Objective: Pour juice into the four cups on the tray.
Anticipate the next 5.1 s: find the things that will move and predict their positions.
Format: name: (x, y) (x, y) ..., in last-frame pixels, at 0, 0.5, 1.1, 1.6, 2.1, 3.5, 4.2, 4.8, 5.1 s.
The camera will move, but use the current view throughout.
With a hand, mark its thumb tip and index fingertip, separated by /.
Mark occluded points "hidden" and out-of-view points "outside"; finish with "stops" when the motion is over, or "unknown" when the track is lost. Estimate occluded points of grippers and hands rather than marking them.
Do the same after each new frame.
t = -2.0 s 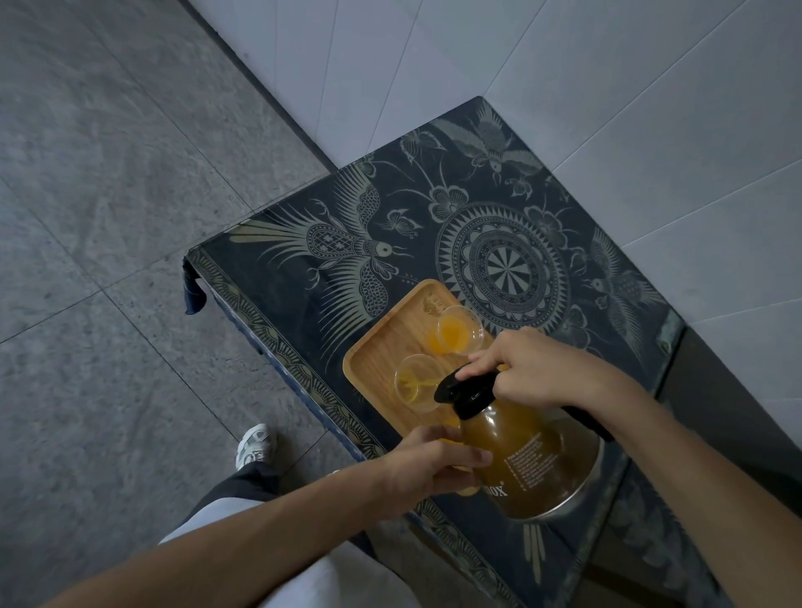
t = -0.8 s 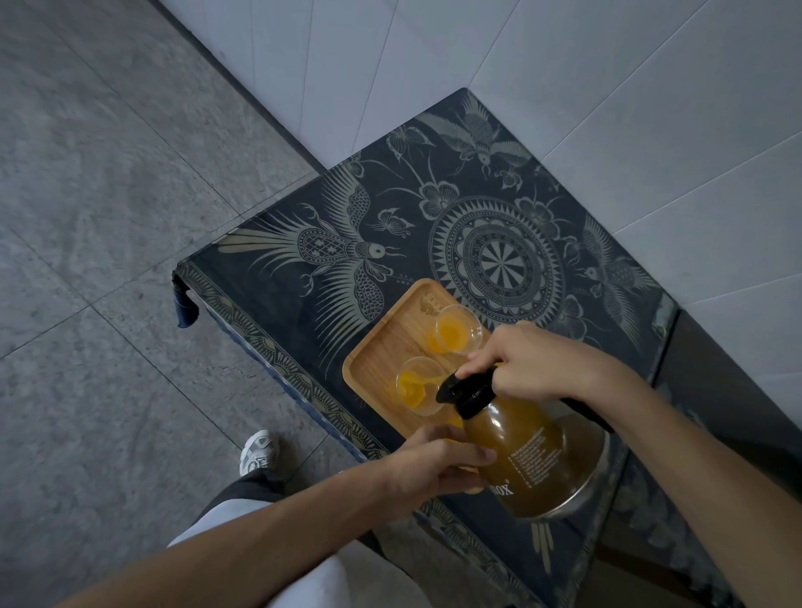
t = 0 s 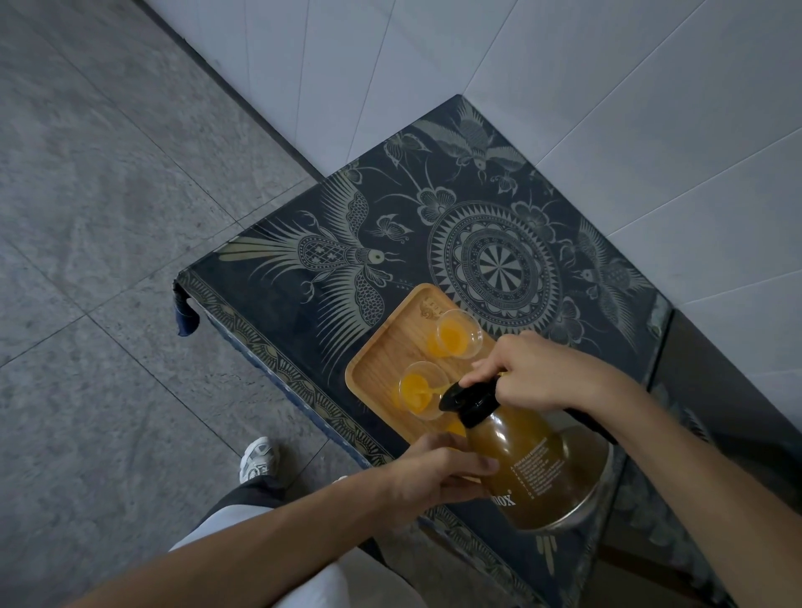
clear juice jug with black lid and handle: (535, 458) (534, 460) (532, 455) (541, 459) (544, 466) (676, 548) (632, 517) (613, 506) (612, 505)
left hand: (496, 464)/(491, 454) (495, 467)/(493, 457) (493, 462)/(493, 455) (507, 466)/(487, 443) (515, 479)/(490, 430) (669, 588)/(654, 484) (598, 524)/(629, 477) (582, 512)/(607, 462) (572, 511)/(601, 464)
right hand: (510, 388)/(450, 387) (510, 386)/(451, 388) (510, 384)/(450, 383) (531, 390)/(464, 374) (571, 423)/(512, 379) (728, 596)/(769, 555) (652, 553)/(716, 543) (633, 541)/(673, 525) (629, 536)/(673, 529)

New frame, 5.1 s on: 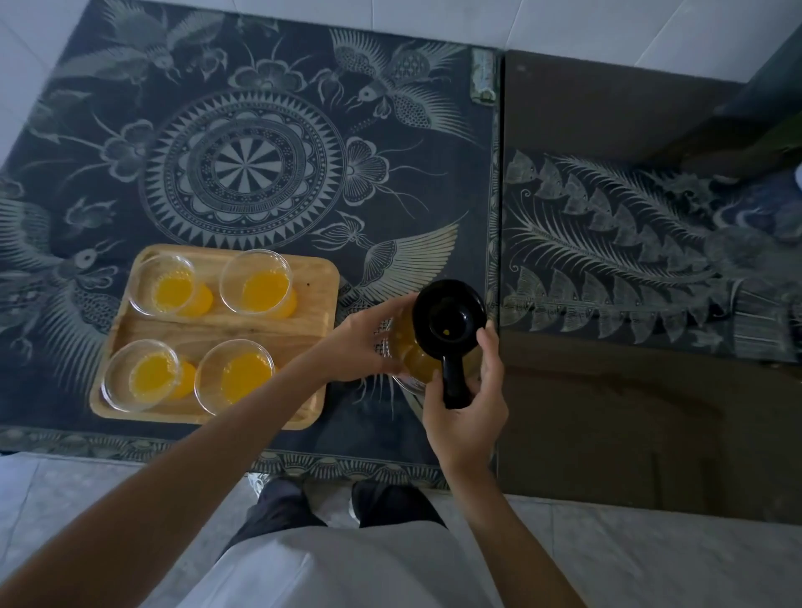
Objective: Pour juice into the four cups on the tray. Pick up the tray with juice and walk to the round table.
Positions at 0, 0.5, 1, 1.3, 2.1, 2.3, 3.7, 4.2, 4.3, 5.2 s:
wooden tray: (218, 336) (218, 336) (218, 336) (218, 336) (218, 336) (232, 336) (247, 341) (223, 337) (214, 336) (110, 373)
clear plastic cup: (168, 287) (168, 287) (168, 287) (168, 287) (168, 287) (168, 287) (167, 292) (125, 287) (109, 286) outside
clear plastic cup: (145, 375) (145, 375) (145, 375) (145, 375) (145, 375) (145, 375) (150, 382) (112, 383) (94, 384) outside
clear plastic cup: (257, 285) (257, 285) (257, 285) (257, 285) (257, 285) (257, 285) (267, 287) (231, 273) (218, 270) (45, 278)
clear plastic cup: (236, 376) (236, 376) (236, 376) (236, 376) (236, 376) (236, 376) (249, 382) (219, 374) (205, 374) (66, 413)
left hand: (403, 376)/(419, 304) (410, 377)/(420, 295) (390, 351)/(382, 249) (289, 318)/(236, 186) (72, 317)/(73, 293) (109, 335)/(114, 315) (109, 316)/(111, 332) (75, 321)/(81, 336) (61, 321)/(68, 336) outside
right hand: (441, 371)/(483, 331) (436, 373)/(482, 337) (433, 361)/(484, 316) (368, 326)/(419, 260) (333, 312)/(356, 288) (326, 332)/(348, 316) (317, 331)/(321, 334) (295, 318)/(288, 331) (287, 316)/(279, 323) (171, 311)/(181, 307)

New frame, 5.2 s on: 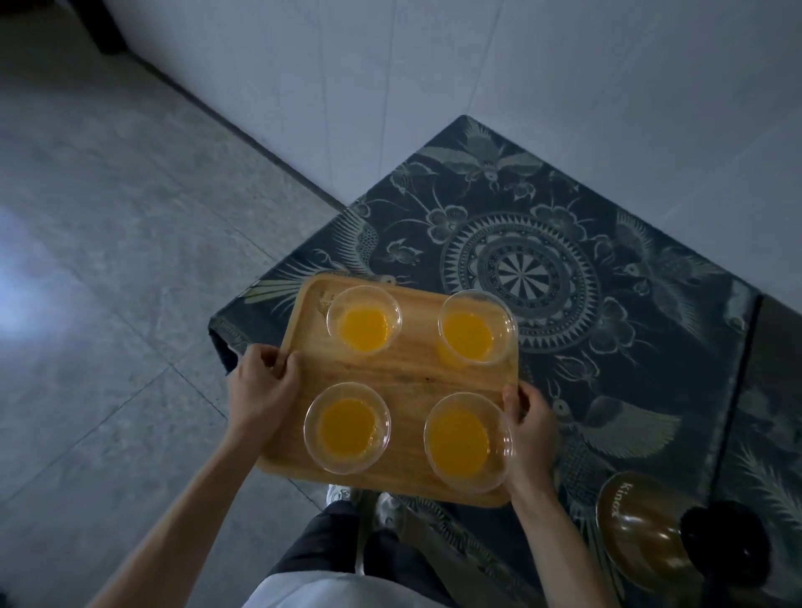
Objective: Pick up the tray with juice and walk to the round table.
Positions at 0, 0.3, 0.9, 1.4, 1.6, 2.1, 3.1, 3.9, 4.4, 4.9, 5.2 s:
wooden tray: (399, 389) (369, 405) (231, 460) outside outside outside outside outside outside outside outside
clear plastic cup: (363, 322) (319, 344) (142, 424) outside outside outside hidden hidden hidden hidden hidden
clear plastic cup: (347, 427) (318, 463) (167, 557) outside outside outside outside outside outside outside outside
clear plastic cup: (474, 331) (434, 329) (258, 355) outside outside outside hidden hidden hidden hidden hidden
clear plastic cup: (466, 441) (444, 449) (294, 476) (0, 553) outside outside outside outside outside outside outside
left hand: (297, 355)/(283, 357) (253, 392)/(237, 374) (90, 511)/(51, 483) outside outside outside unknown
right hand: (510, 388)/(504, 384) (479, 377)/(473, 369) (324, 386)/(330, 355) (85, 423)/(92, 387) outside outside outside unknown

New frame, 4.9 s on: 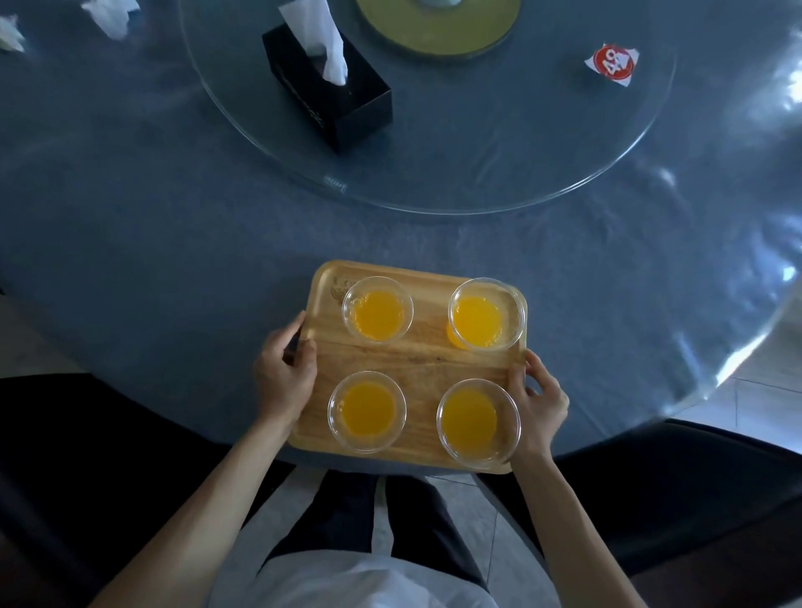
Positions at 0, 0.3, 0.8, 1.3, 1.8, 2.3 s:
left hand: (311, 341)/(304, 315) (310, 345)/(303, 319) (306, 348)/(298, 323) stops
right hand: (521, 360)/(527, 350) (518, 361)/(527, 352) (514, 369)/(522, 360) (514, 371)/(522, 360) (512, 374)/(514, 361) (511, 370)/(502, 365)

